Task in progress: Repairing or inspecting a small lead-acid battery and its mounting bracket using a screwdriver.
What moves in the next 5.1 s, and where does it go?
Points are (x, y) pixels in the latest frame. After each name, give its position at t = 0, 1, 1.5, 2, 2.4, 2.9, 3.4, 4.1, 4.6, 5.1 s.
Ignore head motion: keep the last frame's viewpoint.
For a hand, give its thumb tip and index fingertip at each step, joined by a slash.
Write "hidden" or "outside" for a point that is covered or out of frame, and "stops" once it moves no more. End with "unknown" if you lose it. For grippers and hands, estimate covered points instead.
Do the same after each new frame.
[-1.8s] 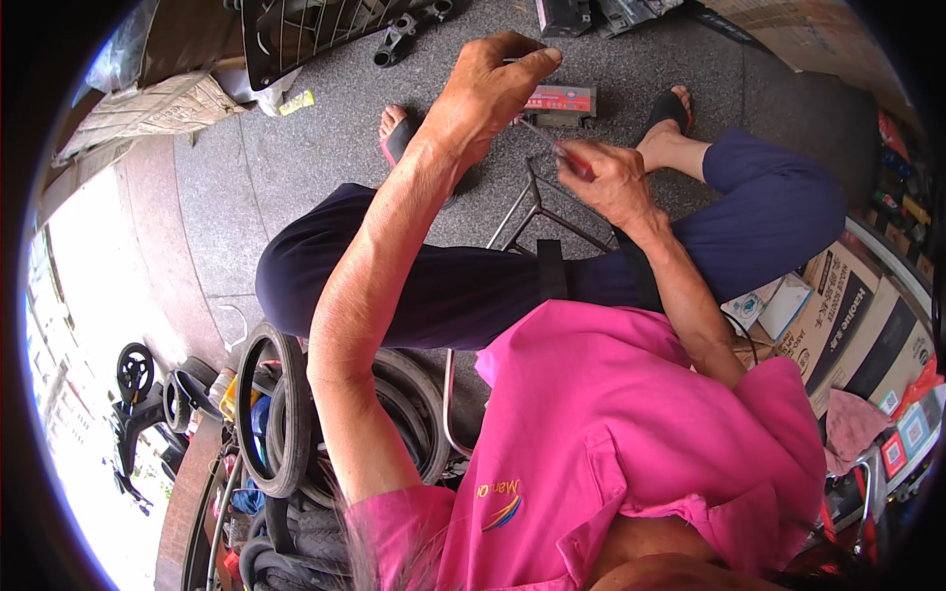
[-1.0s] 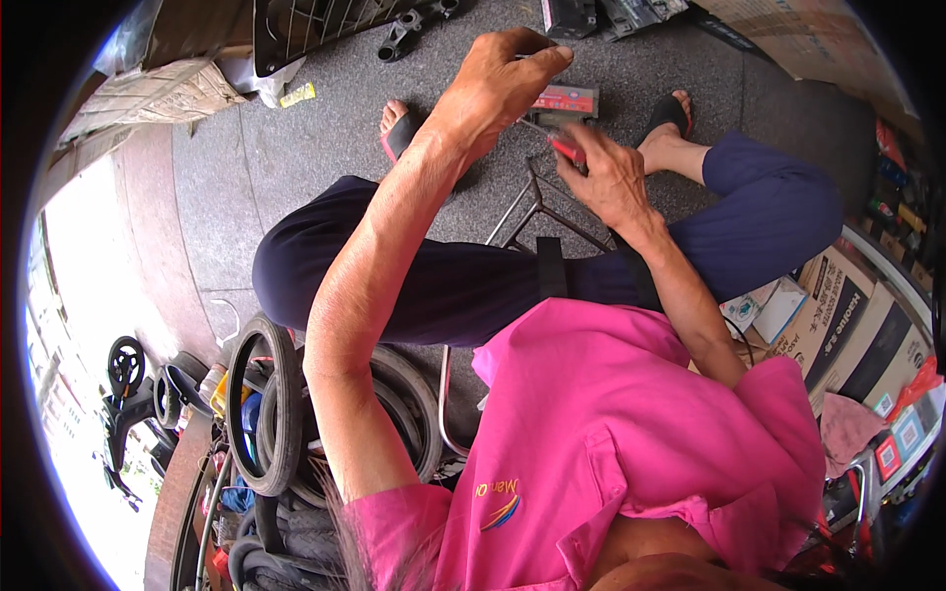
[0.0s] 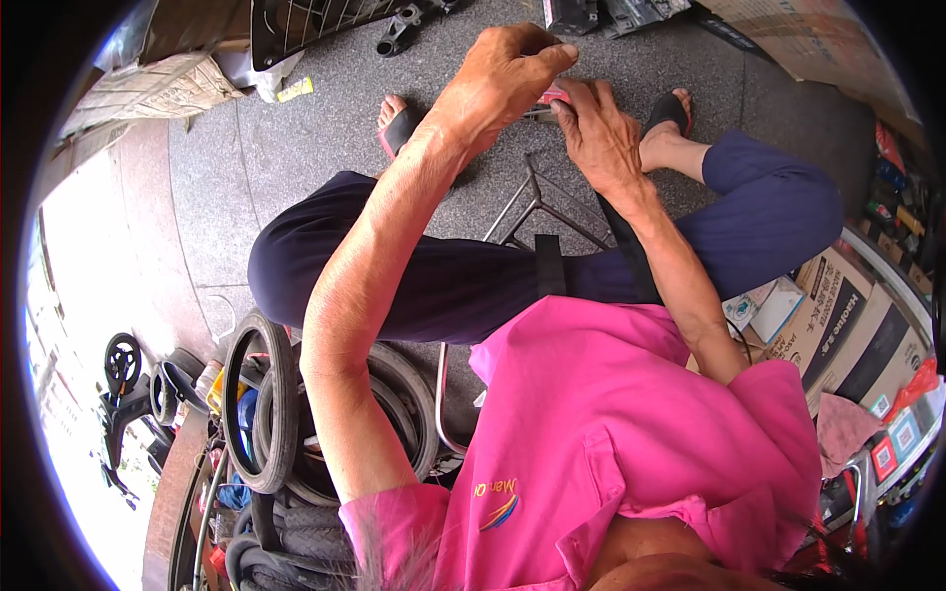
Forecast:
red-handled screwdriver: (550, 108) (558, 108) (560, 108) (561, 116) (562, 114) (561, 117) (561, 113) (754, 82) hidden hidden
left hand: (573, 51)/(558, 52) (574, 58)/(554, 54) (575, 57)/(557, 52) (574, 57)/(556, 51) (574, 60)/(554, 55) (573, 62)/(556, 57) (573, 63)/(552, 59) (493, 101)/(486, 110) (495, 120)/(492, 122) (507, 123)/(500, 120)
right hand: (552, 109)/(571, 88) (562, 113)/(582, 100) (561, 109)/(582, 99) (560, 111)/(582, 93) (566, 112)/(583, 96) (567, 118)/(579, 99) (561, 119)/(577, 100) (780, 83)/(788, 90) (755, 115)/(762, 85) (747, 100)/(755, 97)

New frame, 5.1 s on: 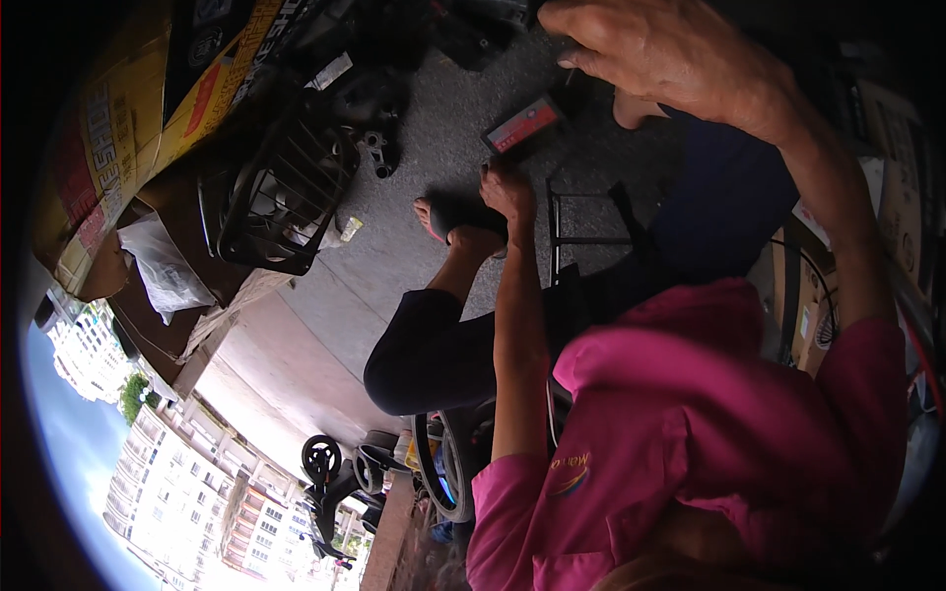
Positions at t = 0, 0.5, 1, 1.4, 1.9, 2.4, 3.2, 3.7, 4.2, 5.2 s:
red-handled screwdriver: hidden hidden hidden hidden hidden (588, 59) (590, 55) (514, 28) (522, 45) (519, 46)
small battery terminal screw: hidden hidden hidden hidden hidden hidden hidden (433, 175) (414, 175) (400, 174)
left hand: (510, 164)/(504, 164) (509, 173)/(506, 165) (506, 159)/(494, 174) (492, 152)/(496, 178) (437, 154)/(436, 146) (420, 172)/(432, 158) (399, 186)/(425, 175) (422, 187)/(431, 161) (397, 184)/(413, 158) (393, 190)/(401, 165)
right hand: (590, 61)/(595, 46) (594, 66)/(595, 46) (566, 71)/(553, 53) (551, 68)/(563, 64) (608, 58)/(604, 31) (590, 44)/(584, 16) (598, 52)/(584, 16) outside outside outside

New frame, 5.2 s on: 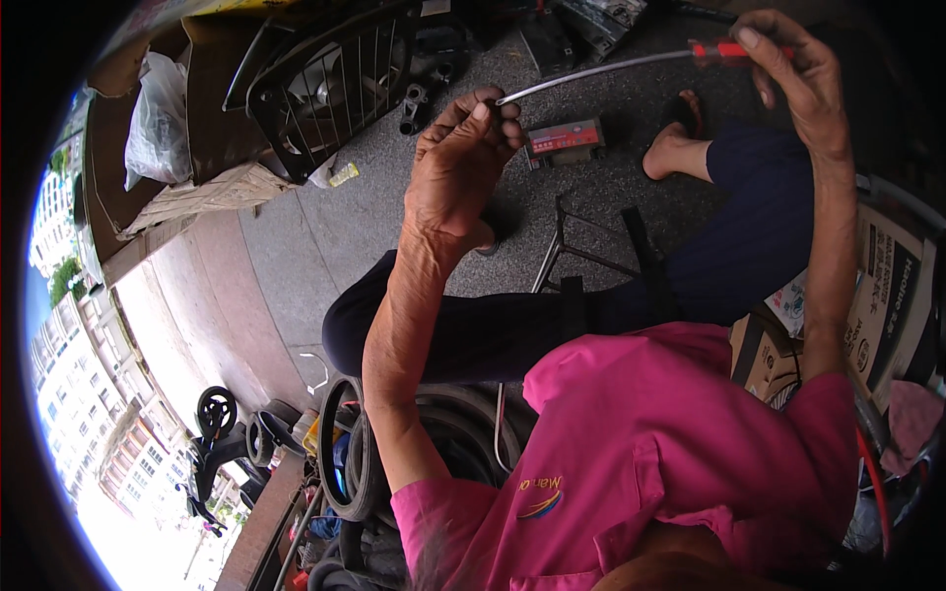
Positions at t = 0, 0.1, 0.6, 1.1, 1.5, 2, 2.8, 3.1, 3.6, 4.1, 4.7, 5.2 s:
red-handled screwdriver: (662, 56) (662, 56) (632, 96) (633, 98) (644, 99) (694, 49) (589, 131) (606, 103) (621, 86) (638, 66) (645, 100) (633, 102)
small battery terminal screw: (492, 103) (492, 106) (481, 104) (508, 115) (517, 127) hidden hidden hidden hidden hidden hidden hidden
left hand: (478, 113)/(496, 96) (477, 114)/(495, 98) (466, 109)/(477, 95) (494, 116)/(501, 114) (514, 134)/(518, 124) (475, 109)/(481, 110) (494, 111)/(499, 107) (500, 120)/(502, 115) (510, 162)/(506, 156) (535, 162)/(530, 159) (553, 151)/(551, 149) (559, 149)/(557, 147)
right hand: (751, 35)/(750, 43) (749, 35)/(748, 43) (691, 116)/(681, 96) (676, 106)/(671, 92) (681, 100)/(674, 77) (715, 64)/(719, 49) (623, 154)/(597, 131) (633, 116)/(616, 81) (689, 104)/(706, 98) (672, 110)/(674, 90) (657, 92)/(646, 78) (662, 100)/(646, 84)

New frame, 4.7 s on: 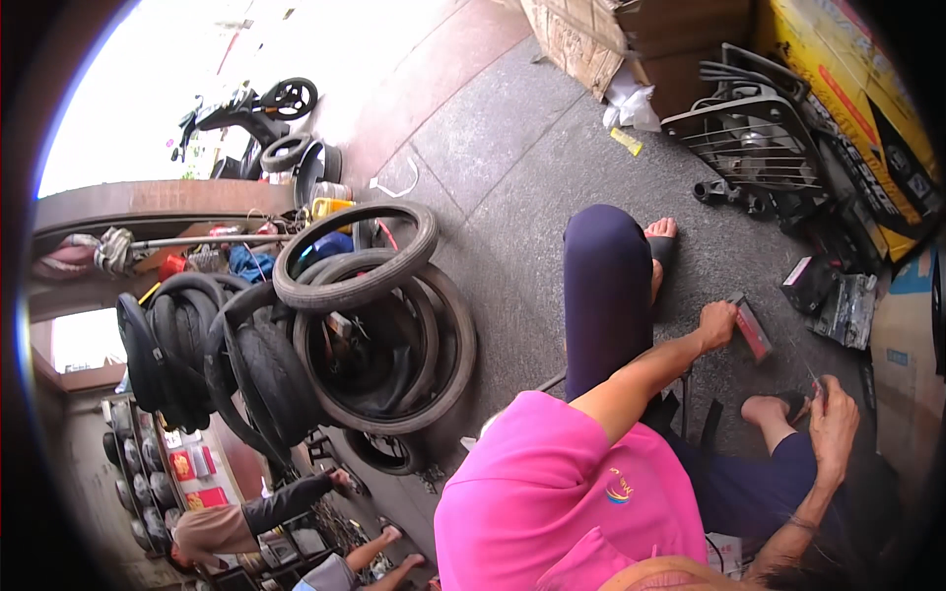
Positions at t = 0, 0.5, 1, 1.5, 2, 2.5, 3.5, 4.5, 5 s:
red-handled screwdriver: (816, 387) (809, 379) (806, 384) (802, 370) (801, 378) (800, 378) (797, 378) stops
left hand: (727, 321)/(728, 319) (732, 326)/(732, 323) (723, 333)/(726, 329) (711, 315)/(707, 312) (714, 324)/(711, 317) (708, 323)/(707, 318) (709, 313)/(710, 308) stops
right hand: (825, 393)/(829, 381) (819, 398)/(824, 381) (814, 401)/(820, 388) (796, 405)/(806, 390) (792, 417)/(804, 393) (796, 417)/(808, 392) (791, 414)/(802, 391) stops

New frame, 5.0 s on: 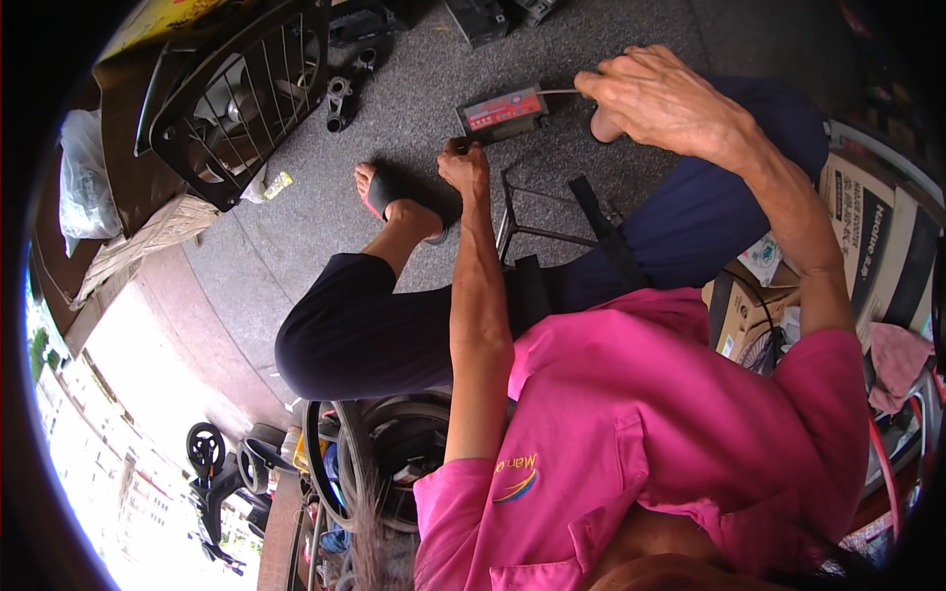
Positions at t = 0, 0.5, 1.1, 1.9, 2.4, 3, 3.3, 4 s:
red-handled screwdriver: (569, 92) (519, 134) (512, 154) stops
right hand: (619, 108)/(595, 88) (546, 146)/(536, 127) (536, 172)/(528, 156) (536, 173)/(533, 163) (533, 171)/(527, 159) stops

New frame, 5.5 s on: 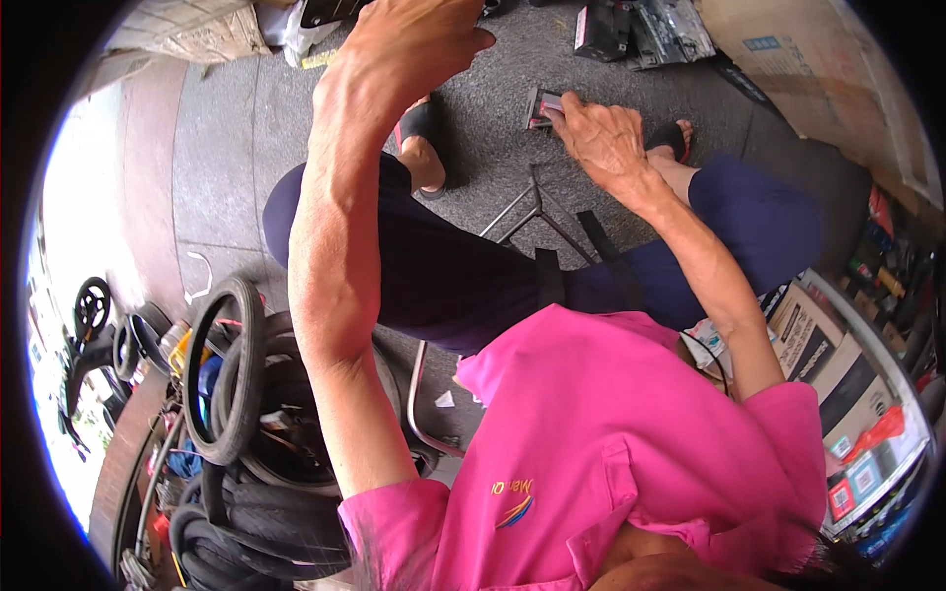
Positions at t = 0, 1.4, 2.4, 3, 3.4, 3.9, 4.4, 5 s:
red-handled screwdriver: (553, 114) hidden (546, 114) (558, 121) (562, 120) (565, 118) (571, 102) (524, 69)
left hand: (487, 40)/(456, 26) (468, 30)/(453, 3) (438, 56)/(407, 47) (452, 58)/(421, 50) unknown
right hand: (562, 124)/(573, 105) (528, 116)/(544, 102) (559, 124)/(571, 110) (564, 117)/(577, 102) (567, 108)/(583, 97) (569, 109)/(589, 97) (569, 98)/(589, 88) (549, 61)/(527, 67)

